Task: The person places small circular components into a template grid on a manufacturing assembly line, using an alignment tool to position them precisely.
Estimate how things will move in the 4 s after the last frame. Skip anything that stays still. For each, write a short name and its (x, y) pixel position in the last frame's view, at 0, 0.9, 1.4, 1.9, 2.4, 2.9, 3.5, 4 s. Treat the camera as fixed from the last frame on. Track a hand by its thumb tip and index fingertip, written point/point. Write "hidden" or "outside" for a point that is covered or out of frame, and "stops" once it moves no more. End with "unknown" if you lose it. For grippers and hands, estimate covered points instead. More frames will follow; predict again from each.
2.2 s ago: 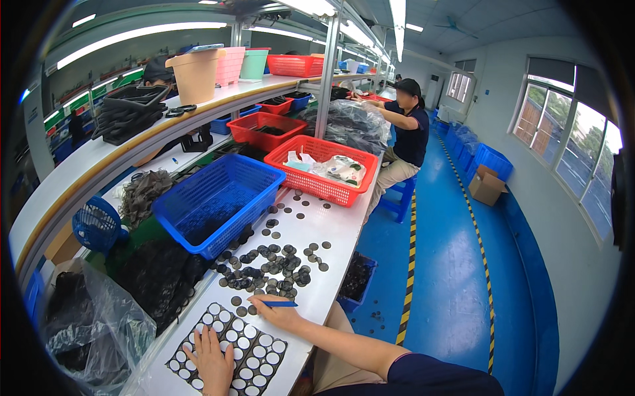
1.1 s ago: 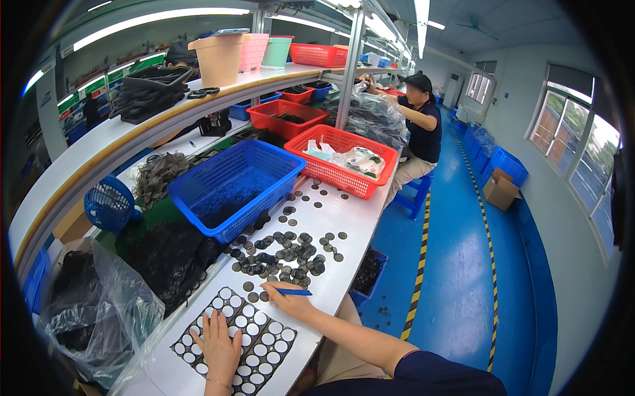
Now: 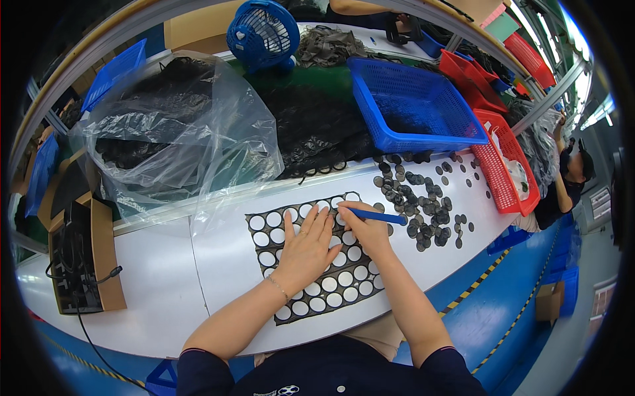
blue pen-like tool: (377, 216) (401, 206) (384, 235) (379, 240) (398, 255) (385, 262) (395, 260) (388, 256)
right hand: (342, 210)/(340, 206) (379, 188)/(382, 177) (350, 226)/(348, 220) (347, 228)/(346, 222) (366, 241)/(363, 235) (352, 251)/(352, 241) (363, 246)/(363, 239) (354, 247)/(353, 240)

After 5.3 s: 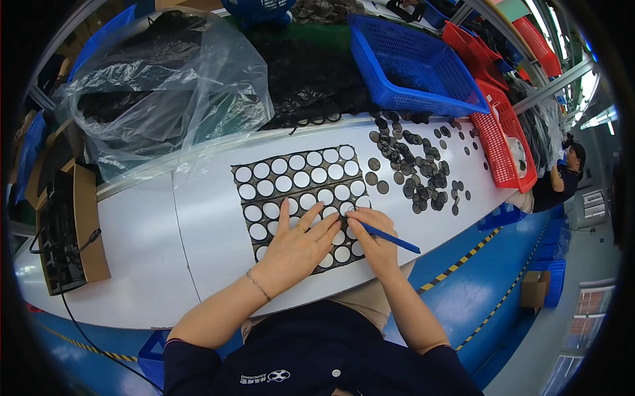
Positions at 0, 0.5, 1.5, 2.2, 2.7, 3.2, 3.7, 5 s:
blue pen-like tool: (387, 237) (411, 228) (385, 261) (394, 275) (410, 261) (426, 246) hidden (376, 285)
left hand: (329, 247)/(336, 225) (328, 247)/(337, 226) (328, 257)/(342, 244) (332, 264)/(344, 256) stops
right hand: (352, 224)/(350, 216) (388, 203)/(390, 193) (353, 245)/(354, 235) (361, 258)/(360, 249) unknown

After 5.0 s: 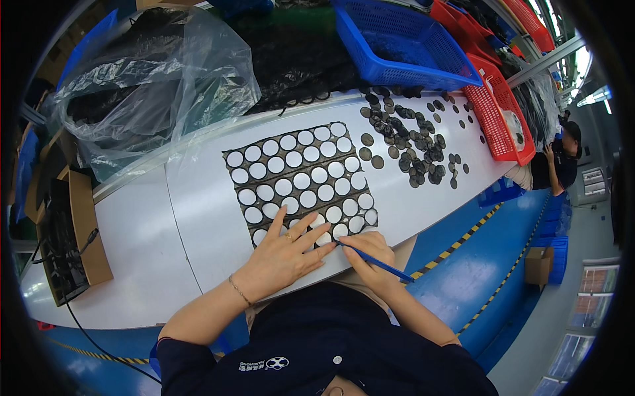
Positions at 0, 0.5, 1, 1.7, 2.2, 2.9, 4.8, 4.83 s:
blue pen-like tool: (378, 263) (380, 260) (375, 247) (382, 221) (366, 222) (345, 241) (349, 206) (349, 206)
right hand: (347, 251)/(344, 240) (365, 226)/(365, 210) (341, 234)/(338, 222) (350, 203)/(347, 191) (331, 211)/(329, 200) (327, 213)/(324, 200) (312, 197)/(308, 187) (312, 197)/(308, 187)

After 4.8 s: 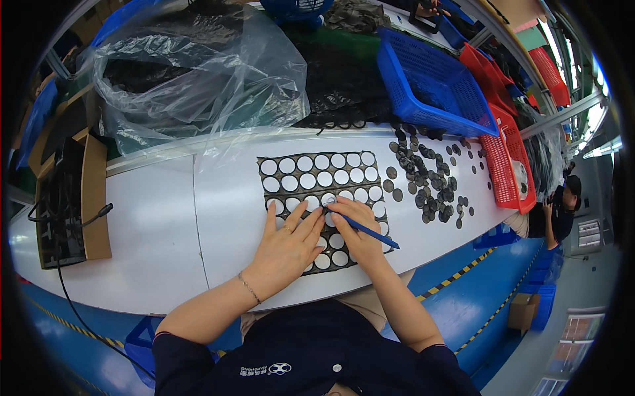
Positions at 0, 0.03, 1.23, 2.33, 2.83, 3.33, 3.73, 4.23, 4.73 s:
blue pen-like tool: (366, 231) (366, 231) (371, 247) (375, 272) (371, 271) (377, 286) (373, 286) (350, 302) (366, 290)
left hand: (319, 250)/(320, 220) (319, 250)/(320, 220) (317, 255)/(321, 234) (317, 269)/(323, 250) (316, 270)/(322, 251) (315, 283)/(327, 264) (312, 285)/(326, 265) (311, 287)/(326, 268) (301, 290)/(312, 272)
right hand: (334, 217)/(331, 207) (333, 218)/(331, 207) (337, 233)/(334, 224) (341, 258)/(338, 247) (359, 238)/(360, 223) (347, 271)/(343, 261) (341, 272)/(338, 263) (344, 265)/(343, 252) (332, 275)/(328, 265)

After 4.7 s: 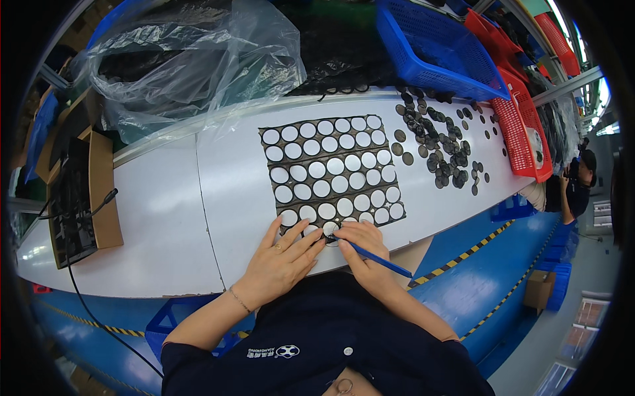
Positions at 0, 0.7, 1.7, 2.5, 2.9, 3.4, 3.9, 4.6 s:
blue pen-like tool: (378, 259) (359, 270) (356, 260) (357, 241) (335, 270) (364, 260) (351, 266) (350, 259)
left hand: (312, 262)/(322, 243) (313, 260)/(320, 243) (314, 250)/(320, 230) (297, 255)/(302, 233) (298, 254)/(303, 235) (298, 266)/(304, 246) (298, 267)/(304, 247) (282, 269)/(288, 251)
right hand: (342, 245)/(338, 234) (334, 249)/(332, 236) (330, 230)/(326, 217) (317, 231)/(313, 220) (314, 233)/(309, 219) (326, 245)/(322, 233) (318, 252)/(313, 238) (310, 250)/(303, 240)

